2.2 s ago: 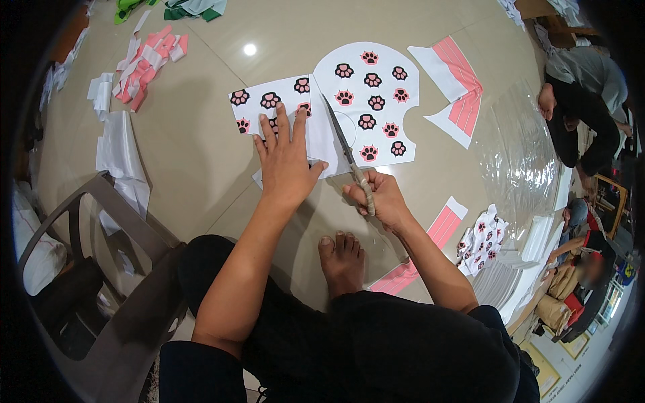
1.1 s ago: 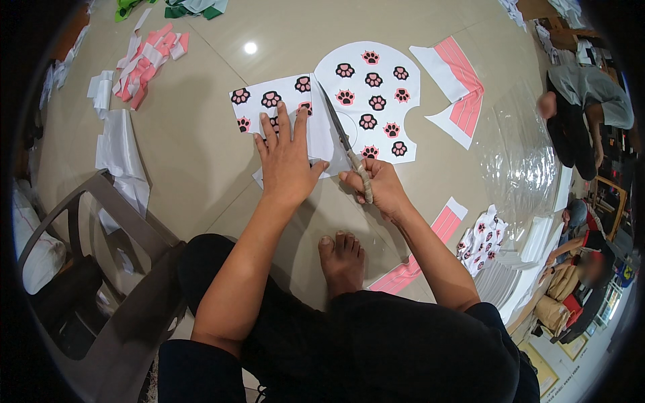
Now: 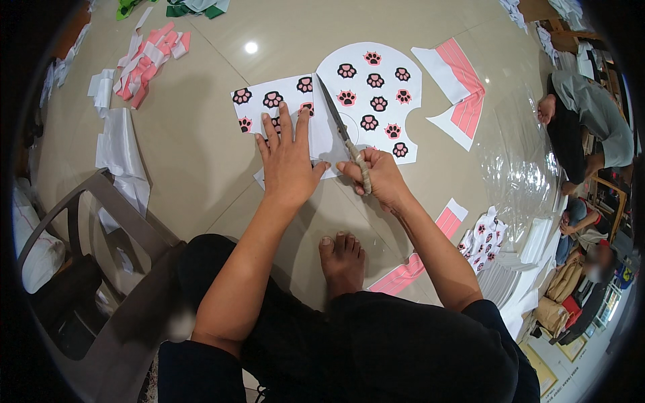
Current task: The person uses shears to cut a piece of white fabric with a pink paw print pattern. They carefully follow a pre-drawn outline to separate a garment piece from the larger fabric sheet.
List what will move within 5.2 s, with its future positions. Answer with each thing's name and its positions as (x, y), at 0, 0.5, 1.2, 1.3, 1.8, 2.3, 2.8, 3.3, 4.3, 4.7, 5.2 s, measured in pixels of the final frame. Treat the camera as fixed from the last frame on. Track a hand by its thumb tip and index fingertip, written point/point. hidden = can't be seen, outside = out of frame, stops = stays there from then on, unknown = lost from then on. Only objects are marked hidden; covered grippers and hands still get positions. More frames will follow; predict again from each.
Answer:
large metal shears: (348, 141) (344, 131) (405, 134) (411, 140) (422, 142) (415, 98) (402, 220) (412, 224) (415, 213) (419, 209) (420, 206)
rounded paw print fabric piece: (373, 105) (373, 105) (373, 105) (373, 105) (365, 161) (366, 169) (366, 159) (349, 155) stops
angular paw print fabric piece: (287, 123) (287, 123) (229, 135) stops
left hand: (321, 165)/(303, 109) (321, 164)/(303, 111) (299, 135)/(287, 96) (326, 143)/(325, 106) (360, 209)/(355, 183) (343, 198)/(365, 160) (361, 193)/(355, 144) (328, 198)/(311, 139) (357, 186)/(359, 136) stops
right hand: (337, 165)/(354, 170) (335, 153)/(348, 161) (389, 162)/(398, 169) (392, 167)/(401, 174) (406, 168)/(420, 170) (401, 127)/(420, 124) (389, 244)/(400, 249) (406, 251)/(416, 251) (420, 234)/(430, 235) (426, 231)/(433, 229) (430, 228)/(437, 225)

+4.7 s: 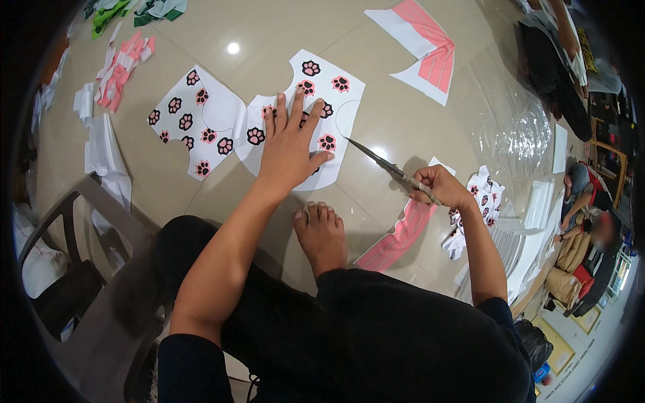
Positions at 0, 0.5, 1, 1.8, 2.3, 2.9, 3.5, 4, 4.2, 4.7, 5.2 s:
large metal shears: (400, 173) (401, 170) (403, 169) (396, 176) (391, 173) (386, 177) (383, 182) (381, 182) (381, 183) (376, 182) (370, 183)
right hand: (410, 196)/(419, 194) (414, 192)/(422, 188) (415, 191)/(422, 187) (404, 198)/(413, 198) (401, 195)/(409, 194) (394, 201)/(403, 201) (387, 207)/(398, 208) (388, 208)/(397, 207) (386, 210)/(395, 209) (378, 208)/(389, 206) (371, 211)/(381, 212)

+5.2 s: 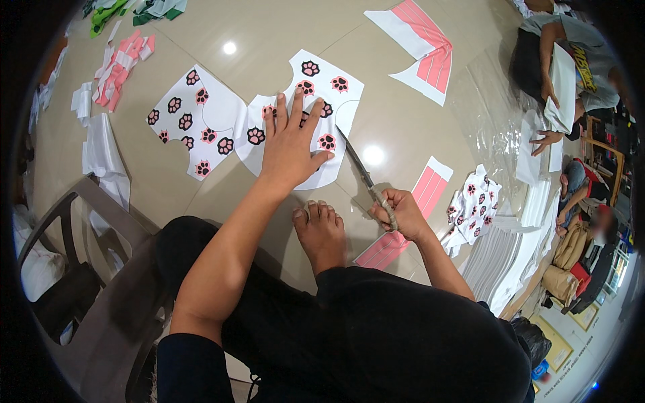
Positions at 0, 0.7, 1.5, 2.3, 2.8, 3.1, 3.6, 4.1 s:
large metal shears: (369, 182) (363, 184) (356, 181) (350, 182) (348, 180) (347, 179) stops
left hand: (328, 153)/(321, 100) (329, 152)/(319, 101) (327, 146)/(315, 103) (318, 142)/(312, 103) (320, 142)/(311, 105) (313, 134)/(310, 97) stops
right hand: (371, 210)/(380, 211) (364, 212)/(371, 214) (353, 208)/(363, 212) (345, 210)/(352, 214) (343, 207)/(347, 210) (342, 207)/(346, 210) (339, 208)/(344, 211) (336, 207)/(342, 211)

